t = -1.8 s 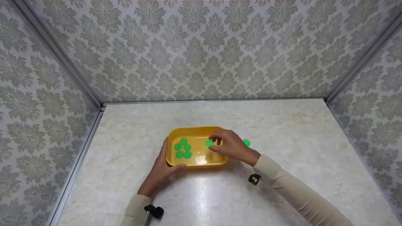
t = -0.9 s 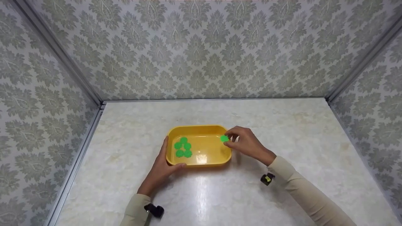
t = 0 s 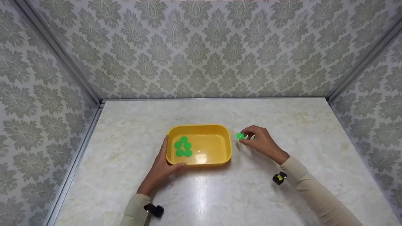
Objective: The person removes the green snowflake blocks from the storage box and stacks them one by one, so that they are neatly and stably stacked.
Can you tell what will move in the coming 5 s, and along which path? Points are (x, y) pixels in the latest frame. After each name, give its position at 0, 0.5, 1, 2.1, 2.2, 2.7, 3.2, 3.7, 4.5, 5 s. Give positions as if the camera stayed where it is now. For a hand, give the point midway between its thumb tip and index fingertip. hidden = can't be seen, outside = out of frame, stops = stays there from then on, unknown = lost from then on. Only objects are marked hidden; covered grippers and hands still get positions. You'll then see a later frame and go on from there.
green snowflake block: (240, 136) (245, 139) (247, 140) stops
right hand: (235, 137) (240, 138) (242, 140) (242, 140) (242, 140) (242, 140) (243, 140) (239, 138) (225, 136) (216, 138)

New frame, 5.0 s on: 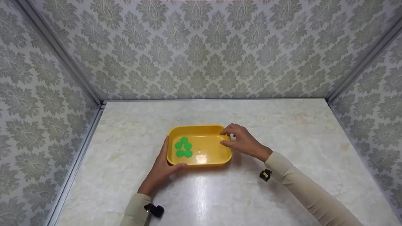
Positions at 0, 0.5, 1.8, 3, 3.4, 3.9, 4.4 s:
green snowflake block: (188, 154) (188, 154) (188, 154) (189, 156) (191, 155) (198, 148) (207, 144)
right hand: (216, 139) (206, 141) (188, 154) (187, 156) (188, 155) (194, 148) (204, 144)

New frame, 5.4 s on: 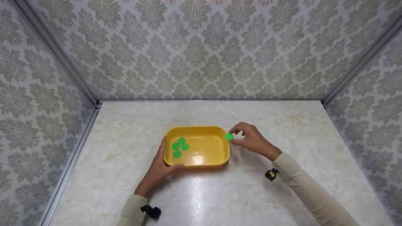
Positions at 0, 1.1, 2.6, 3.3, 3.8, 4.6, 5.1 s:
green snowflake block: (229, 137) (242, 139) (244, 142) stops
right hand: (225, 137) (237, 139) (240, 141) (241, 142) (240, 137) (228, 134) (219, 133)

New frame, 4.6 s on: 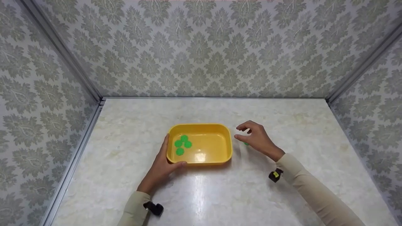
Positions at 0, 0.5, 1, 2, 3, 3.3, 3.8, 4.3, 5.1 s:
right hand: (231, 132) (222, 131) (212, 131) (196, 136) (186, 143) stops

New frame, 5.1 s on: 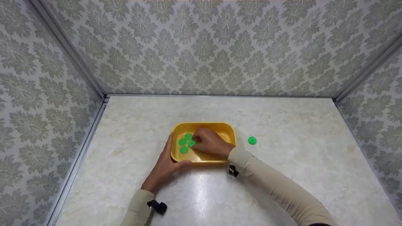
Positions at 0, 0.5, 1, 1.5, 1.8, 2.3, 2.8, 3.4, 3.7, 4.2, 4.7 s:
green snowflake block: (192, 144) (194, 143) (199, 142) (203, 141) (206, 139) (212, 139) (219, 136) (227, 135) (230, 135) (231, 138) (237, 137)
right hand: (189, 144) (191, 142) (196, 142) (200, 141) (203, 140) (209, 139) (215, 137) (223, 136) (225, 136) (226, 139) (232, 137)

